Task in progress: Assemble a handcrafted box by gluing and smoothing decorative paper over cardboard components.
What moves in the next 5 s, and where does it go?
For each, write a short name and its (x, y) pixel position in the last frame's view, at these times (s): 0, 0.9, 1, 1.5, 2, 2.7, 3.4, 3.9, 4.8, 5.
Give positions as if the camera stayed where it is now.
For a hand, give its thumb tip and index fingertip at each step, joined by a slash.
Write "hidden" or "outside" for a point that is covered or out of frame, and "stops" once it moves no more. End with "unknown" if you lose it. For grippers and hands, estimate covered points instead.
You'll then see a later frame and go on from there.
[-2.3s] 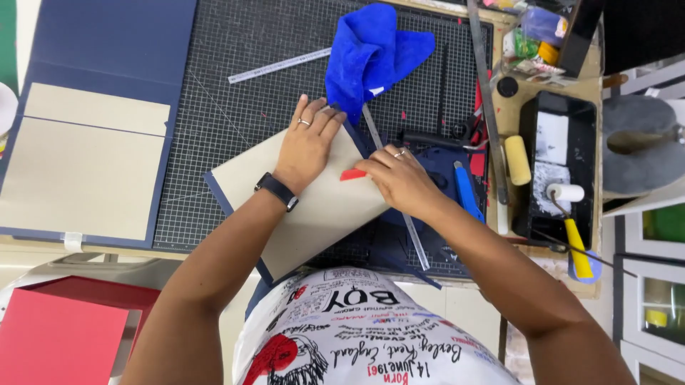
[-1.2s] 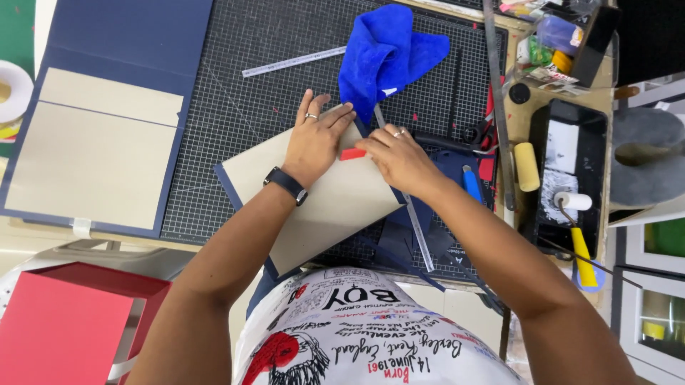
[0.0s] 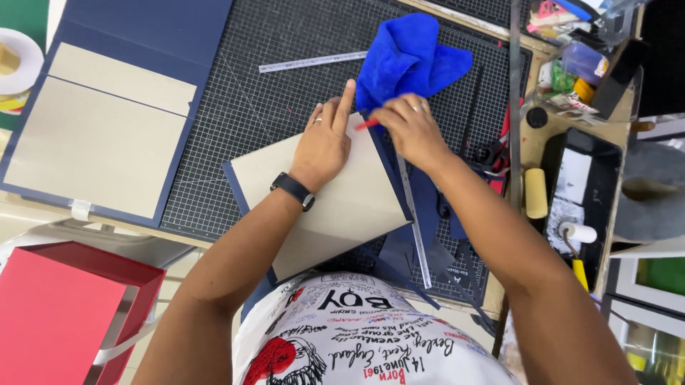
red plastic scraper: (369, 123) (363, 118) (374, 149) (386, 172) (376, 112) (390, 160) (415, 215) (397, 162) (370, 115) (396, 176)
left hand: (343, 132)/(349, 85) (344, 134)/(353, 85) (343, 132)/(352, 84) (344, 131)/(354, 85) (346, 133)/(357, 88) stops
right hand: (381, 120)/(372, 115) (375, 119)/(367, 113) (388, 148)/(379, 142) (405, 172)/(392, 167) (378, 118)/(378, 102) (395, 164)/(393, 155) (426, 216)/(417, 209) (406, 164)/(402, 156) (374, 116)/(369, 107) (405, 179)/(401, 172)

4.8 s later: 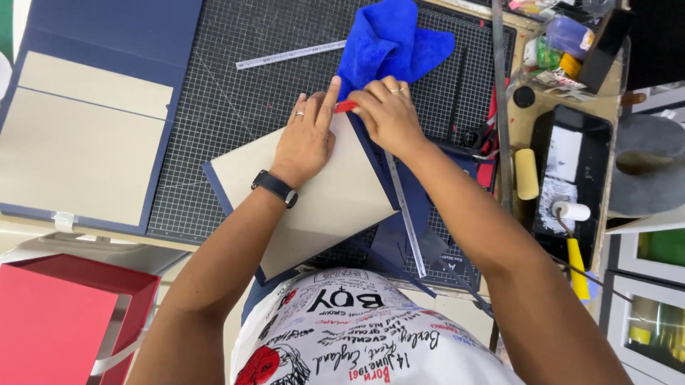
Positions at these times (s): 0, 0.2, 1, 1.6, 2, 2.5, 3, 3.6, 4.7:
beige cardboard box with navy paper edges: (303, 192) (301, 190) (303, 190) (303, 192) (304, 191) (310, 194) (315, 169) (319, 170) (328, 169)
red plastic scraper: (347, 107) (378, 168) (409, 192) (372, 93) (351, 100) (439, 182) (396, 152) (410, 122) (402, 105)
left hand: (327, 129)/(335, 81) (325, 127)/(336, 80) (326, 125)/(335, 78) (324, 127)/(332, 80) (328, 126)/(333, 78) (307, 134)/(310, 82) (276, 177)/(236, 125) (381, 119)/(389, 93) (382, 134)/(390, 114)
right hand: (351, 109)/(346, 99) (387, 170)/(383, 164) (402, 194)/(402, 185) (377, 99)/(375, 87) (358, 105)/(346, 94) (442, 185)/(452, 173) (391, 155)/(401, 139) (409, 125)/(414, 115) (405, 116)/(408, 93)

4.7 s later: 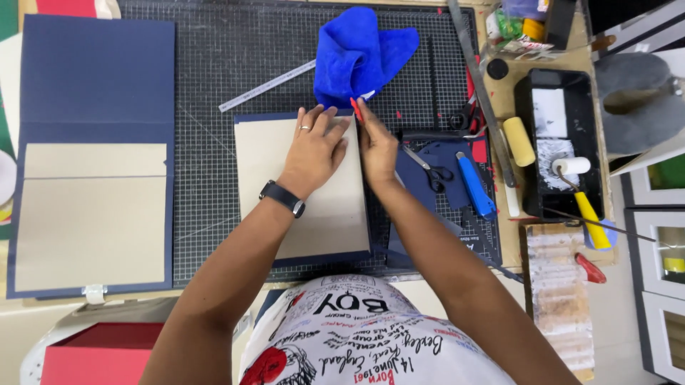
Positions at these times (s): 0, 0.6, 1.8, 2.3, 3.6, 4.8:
beige cardboard box with navy paper edges: (303, 187) (308, 182) (300, 176) (300, 177) (299, 188) (298, 155)
red plastic scraper: (358, 110) (370, 120) (405, 221) stops
long thin glue brush: (598, 224) (598, 224) (598, 224) (587, 211) (574, 155) (390, 84)
left hand: (345, 142)/(348, 122) (350, 146)/(351, 123) (390, 200)/(379, 154) (383, 197)/(377, 155) (386, 197)/(379, 157) (384, 192)/(373, 152)
right hand: (362, 120)/(358, 99) (365, 128)/(366, 113) (612, 232)/(628, 248) (618, 208)/(607, 214) (574, 146)/(566, 152) (402, 77)/(390, 85)

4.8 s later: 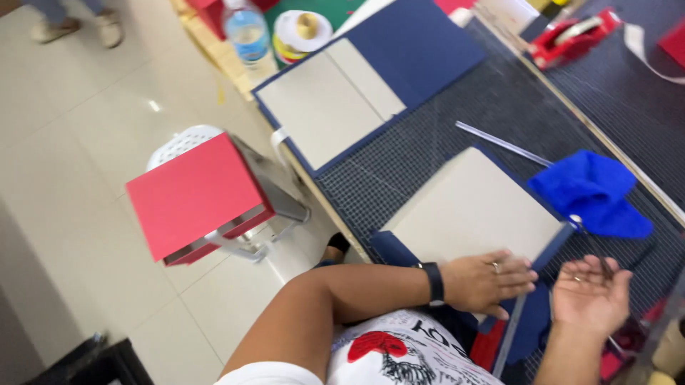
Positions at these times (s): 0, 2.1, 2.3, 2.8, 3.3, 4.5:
beige cardboard box with navy paper edges: (474, 227) (488, 238) (483, 240) (474, 241) (478, 244) (484, 244)
long thin glue brush: (601, 262) hidden (650, 300) (642, 311) (647, 329) outside
left hand: (506, 320)/(533, 287) (522, 331)/(549, 300) (513, 335)/(542, 305) (501, 330)/(531, 298) (506, 330)/(532, 305) (491, 278)/(558, 291)
right hand: (627, 270)/(610, 265) (651, 295)/(648, 287) (676, 301)/(661, 298) (640, 287)/(621, 286) (640, 302)/(619, 301) (589, 350)/(572, 345)

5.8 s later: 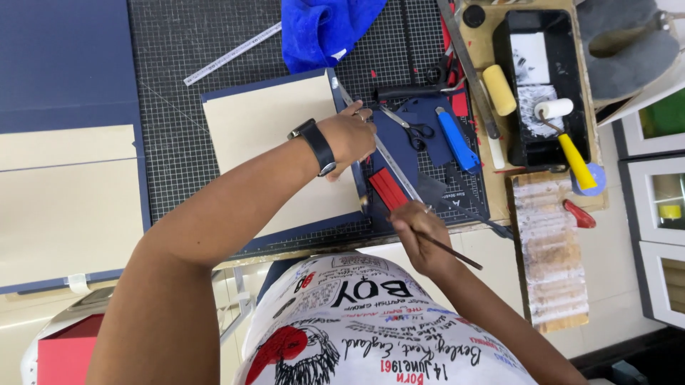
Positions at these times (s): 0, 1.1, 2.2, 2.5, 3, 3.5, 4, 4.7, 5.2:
beige cardboard box with navy paper edges: (285, 158) (285, 154) (286, 167) (289, 173) (296, 188) (297, 192) (299, 192) (299, 192) (300, 202)
long thin glue brush: (424, 235) (449, 190) (421, 150) (416, 136) (409, 123) (406, 154) (416, 144) (436, 127) (420, 121)
left hand: (328, 183)/(353, 159) (328, 172)/(354, 160) (320, 155)/(348, 127) (322, 156)/(346, 123) (327, 147)/(350, 115) (325, 148)/(345, 118) (327, 148)/(348, 118) (328, 148)/(347, 115) (331, 155)/(348, 120)
right hand: (397, 223)/(392, 225) (420, 184)/(414, 199) (399, 147)/(401, 162) (389, 136)/(390, 150) (382, 120)/(382, 131) (383, 150)/(377, 154) (396, 143)/(393, 157) (404, 125)/(402, 143) (395, 116)/(390, 130)

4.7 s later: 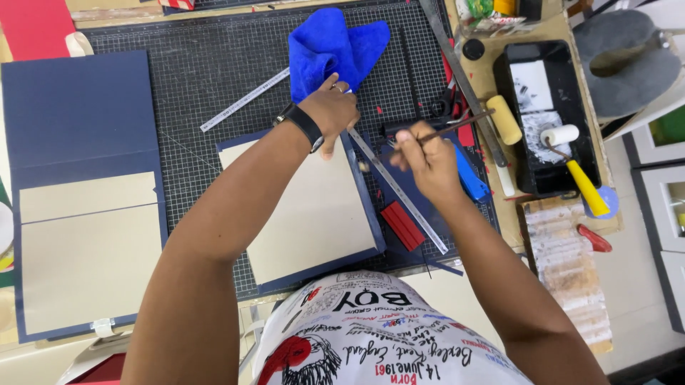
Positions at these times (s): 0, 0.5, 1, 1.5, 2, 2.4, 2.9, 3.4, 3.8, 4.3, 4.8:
long thin glue brush: (427, 138) (411, 132) (404, 143) (399, 119) (399, 97) (402, 93) (390, 126) (387, 109) (384, 84) (373, 70) (382, 65)
left hand: (327, 162)/(345, 130) (330, 168)/(345, 134) (330, 161)/(341, 133) (331, 149)/(340, 123) (333, 148)/(340, 124) (340, 127)/(337, 124) (330, 75)/(341, 119) stops
right hand: (396, 138)/(396, 154) (387, 129)/(383, 142) (381, 134)/(378, 147) (376, 116)/(375, 136) (376, 94)/(373, 111) (376, 88)/(374, 109) (366, 113)/(363, 127) (373, 98)/(369, 120) (367, 77)/(363, 99) (352, 69)/(352, 92) (361, 62)/(358, 84)

